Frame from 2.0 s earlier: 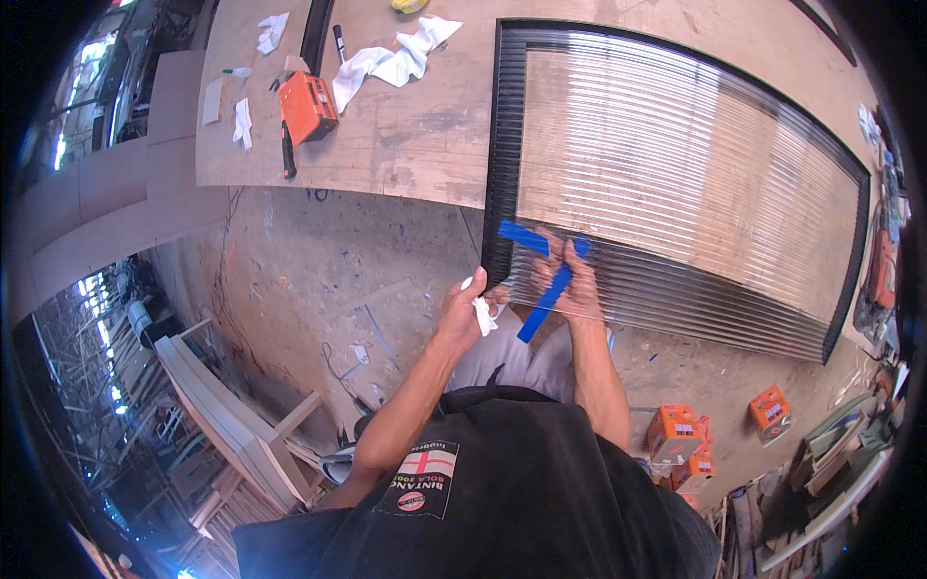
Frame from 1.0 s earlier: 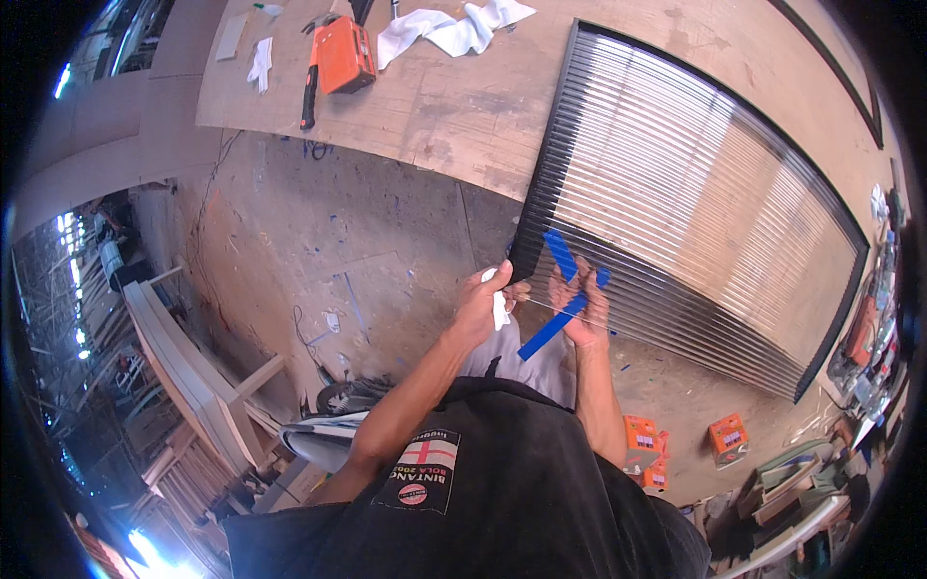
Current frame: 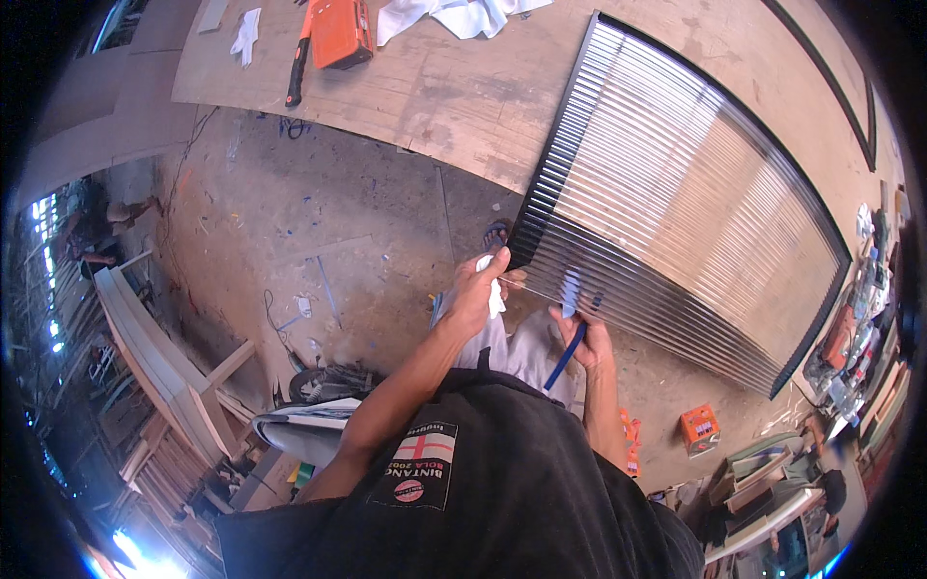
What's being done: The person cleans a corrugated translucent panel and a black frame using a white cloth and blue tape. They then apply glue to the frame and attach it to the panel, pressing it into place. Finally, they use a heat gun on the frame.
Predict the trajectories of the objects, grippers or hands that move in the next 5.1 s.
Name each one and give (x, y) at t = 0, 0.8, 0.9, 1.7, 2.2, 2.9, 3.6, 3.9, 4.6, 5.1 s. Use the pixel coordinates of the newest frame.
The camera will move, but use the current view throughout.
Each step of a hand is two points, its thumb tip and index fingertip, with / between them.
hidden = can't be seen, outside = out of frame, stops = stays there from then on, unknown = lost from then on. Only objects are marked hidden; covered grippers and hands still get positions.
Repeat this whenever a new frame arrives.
ribbed translucent panel in black frame: (691, 210) (702, 241) (706, 245) (708, 245) (690, 200) (737, 256) (704, 253) (711, 246) (710, 227) (710, 227)
white wiping cloth: (494, 292) (497, 253) (501, 251) (486, 239) (449, 254) (463, 257) (494, 267) (497, 263) (462, 278) (433, 333)
left hand: (506, 251)/(507, 264) (522, 261)/(515, 256) (523, 262)/(515, 256) (517, 243)/(509, 243) (471, 221)/(462, 218) (495, 264)/(449, 228) (525, 271)/(481, 240) (529, 272)/(490, 234) (483, 271)/(448, 261) (413, 320)/(421, 316)
right hand: (587, 302)/(573, 296) (581, 206)/(575, 168) (578, 202)/(572, 164) (543, 308)/(544, 265) (739, 400)/(759, 389) (759, 381)/(774, 375) (766, 378)/(779, 373) (765, 376)/(779, 370) (765, 387)/(771, 389) (630, 301)/(613, 311)

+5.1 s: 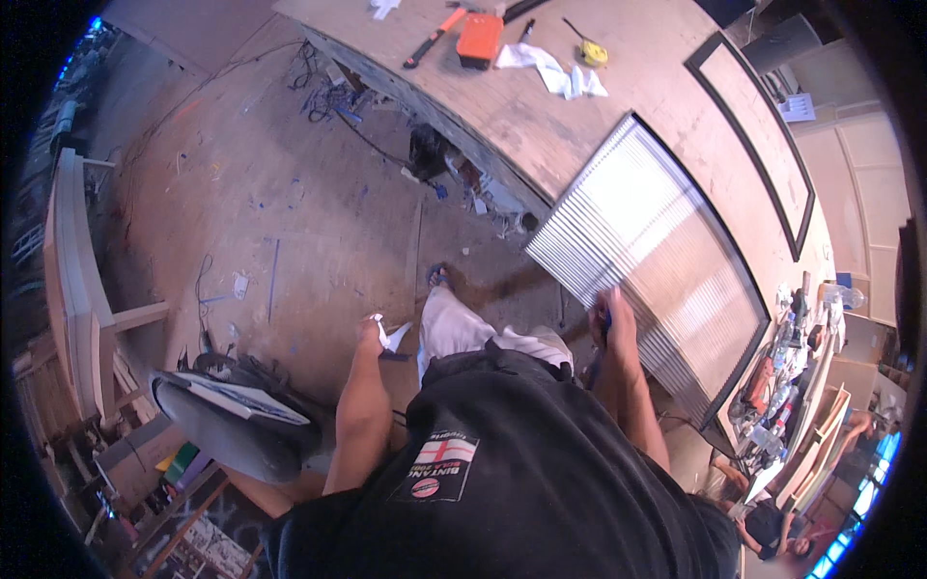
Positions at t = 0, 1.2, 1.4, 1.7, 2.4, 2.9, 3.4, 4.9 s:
white wiping cloth: (385, 334) (311, 34) (351, 1) outside outside outside (455, 138) outside
long black frame strip: (524, 6) (524, 6) (524, 6) (524, 6) (524, 6) (524, 6) outside outside
left hand: (371, 316)/(380, 314) (290, 41)/(300, 48) (331, 16)/(343, 14) (373, 4)/(389, 3) outside outside (570, 2)/outside outside
right hand: (617, 292)/(599, 303) outside/(301, 16) outside outside (480, 20)/(497, 28) outside (482, 140)/(469, 129) outside

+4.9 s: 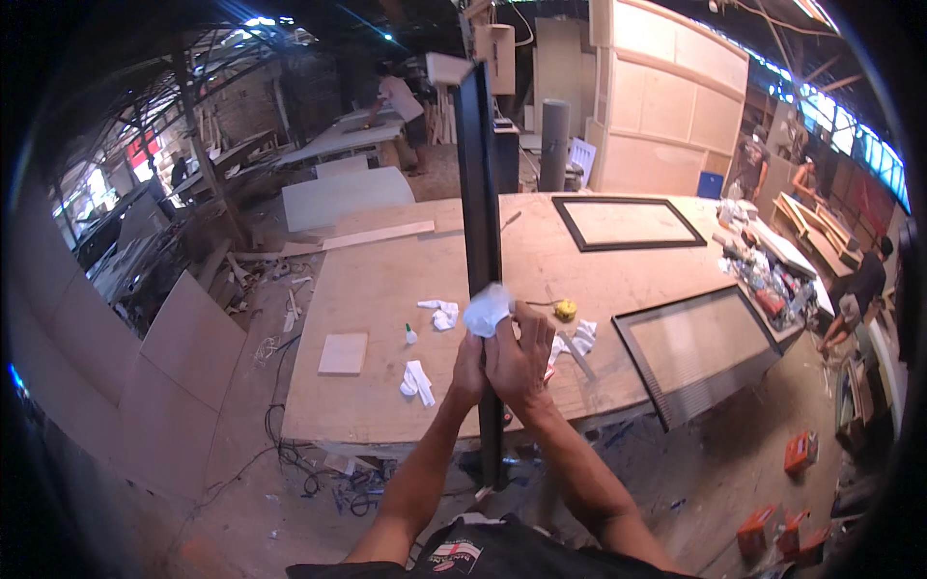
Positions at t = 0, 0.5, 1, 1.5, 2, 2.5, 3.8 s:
white wiping cloth: (487, 310) (574, 155) (580, 217) (638, 181) (561, 289) (549, 306) (551, 142)
long black frame strip: (485, 289) (553, 328) (550, 335) (561, 330) (529, 328) (526, 318) (536, 347)
left hand: (466, 328)/(487, 309) (534, 378)/(552, 383) (533, 393)/(546, 384) (545, 402)/(549, 384) (524, 380)/(540, 371) (519, 371)/(537, 355) (507, 377)/(552, 389)
right hand: (495, 329)/(500, 293) (591, 146)/(603, 110) (594, 203)/(604, 163) (631, 155)/(643, 147) (544, 286)/(563, 277) (546, 290)/(558, 284) (553, 138)/(551, 120)

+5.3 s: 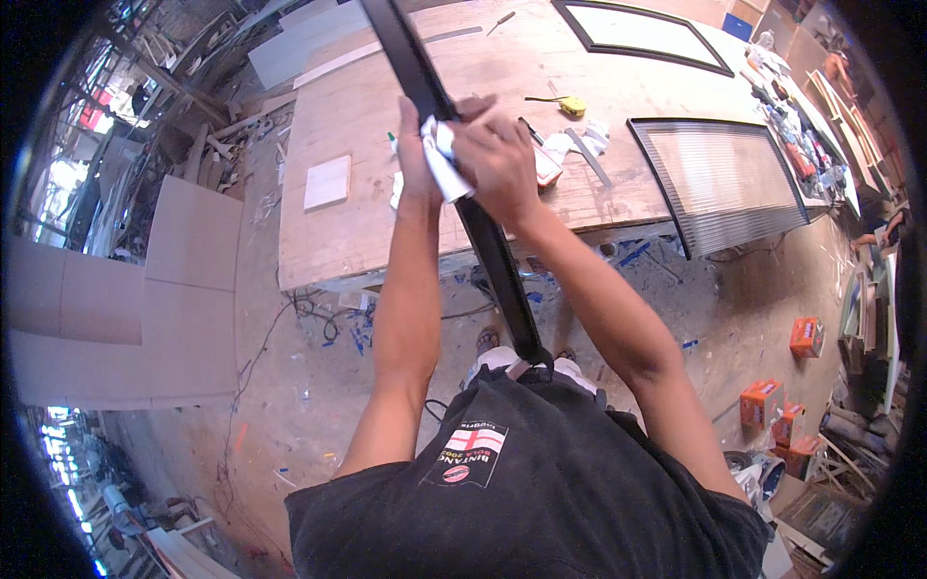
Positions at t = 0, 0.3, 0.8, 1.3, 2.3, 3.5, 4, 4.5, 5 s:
white wiping cloth: (442, 156) (439, 198) (447, 248) (446, 280) (470, 320) (473, 320) (458, 305) (559, 323) (464, 265)
long black frame strip: (452, 159) (392, 143) (365, 209) (399, 253) (415, 288) (411, 288) (415, 289) (398, 272) (427, 245)
left hand: (407, 98)/(471, 101) (332, 133)/(388, 110) (315, 228)/(366, 185) (348, 261)/(396, 224) (362, 288)/(409, 266) (352, 285)/(396, 256) (326, 272)/(365, 250) (299, 253)/(337, 231) (357, 235)/(401, 211)
right hand: (462, 155)/(455, 146) (462, 207)/(463, 202) (461, 259)/(461, 247) (463, 298)/(458, 283) (484, 333)/(480, 317) (484, 336)/(481, 320) (482, 323)/(468, 298) (567, 337)/(561, 318) (473, 294)/(470, 271)

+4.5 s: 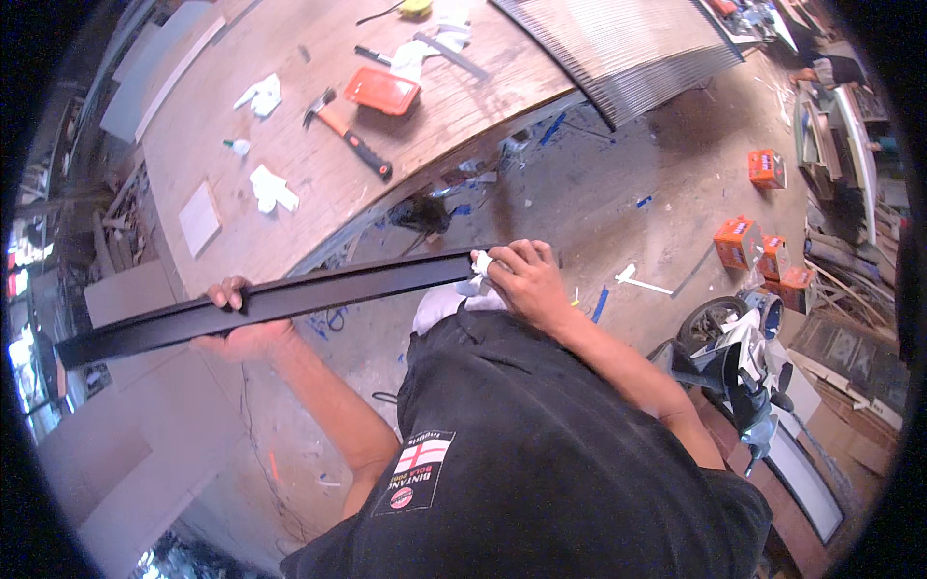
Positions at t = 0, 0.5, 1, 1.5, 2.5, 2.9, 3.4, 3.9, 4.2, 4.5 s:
white wiping cloth: (479, 268) (333, 271) (456, 236) (387, 241) hidden hidden hidden hidden (253, 67) (292, 122)
long black frame strip: (282, 300) (285, 270) (280, 272) (277, 254) (347, 96) (348, 68) (336, 72) (349, 87) (328, 135) (301, 145)
left hand: (187, 344)/(203, 301) (211, 311)/(239, 253) (172, 332)/(191, 280) (193, 303)/(207, 248) (381, 174)/(398, 120) (401, 170)/(414, 107) (387, 186)/(424, 128) (384, 169)/(425, 136) (329, 162)/(358, 118) (308, 165)/(342, 141)
right hand: (495, 279)/(480, 261) (358, 296)/(343, 272) (472, 250)/(459, 231) (405, 259)/(397, 239) unknown

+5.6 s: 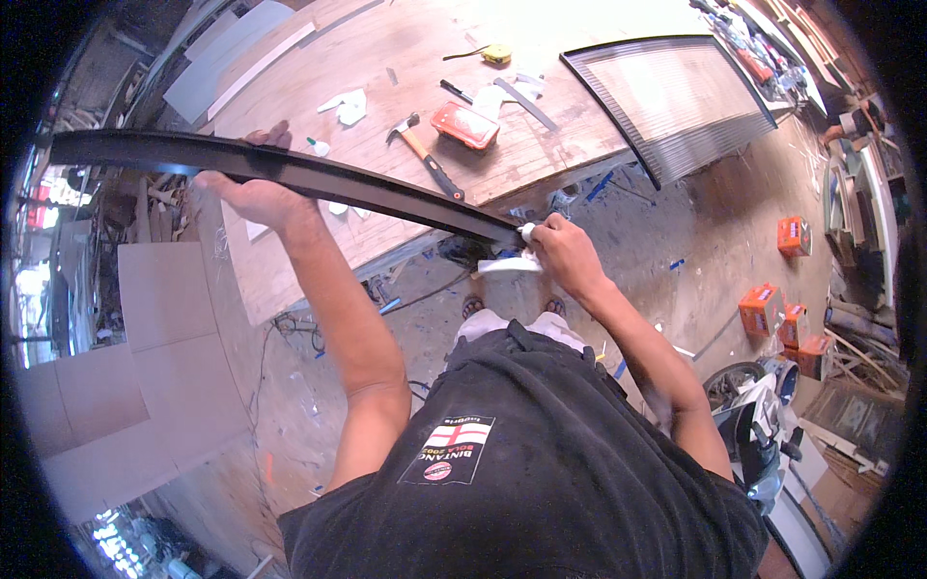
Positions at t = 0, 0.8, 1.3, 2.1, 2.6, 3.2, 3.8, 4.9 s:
white wiping cloth: (521, 246) (593, 290) (454, 255) (567, 256) (704, 309) (689, 267) (599, 207) (522, 78)
long black frame strip: (304, 174) (316, 260) (322, 282) (317, 245) (403, 122) (443, 143) (435, 148) (435, 161)
left hand: (197, 191)/(238, 139) (220, 288)/(232, 259) (257, 314)/(268, 273) (233, 259)/(246, 239) (342, 67)/(395, 53) (437, 120)/(451, 146) (426, 126)/(443, 156) (446, 177)/(429, 156)
right hand: (543, 245)/(543, 243) (598, 278)/(584, 259) (462, 265)/(460, 251) (567, 265)/(565, 260) (725, 299)/(715, 290) (706, 245)/(692, 242) (616, 180)/(602, 187) (518, 99)/(537, 92)

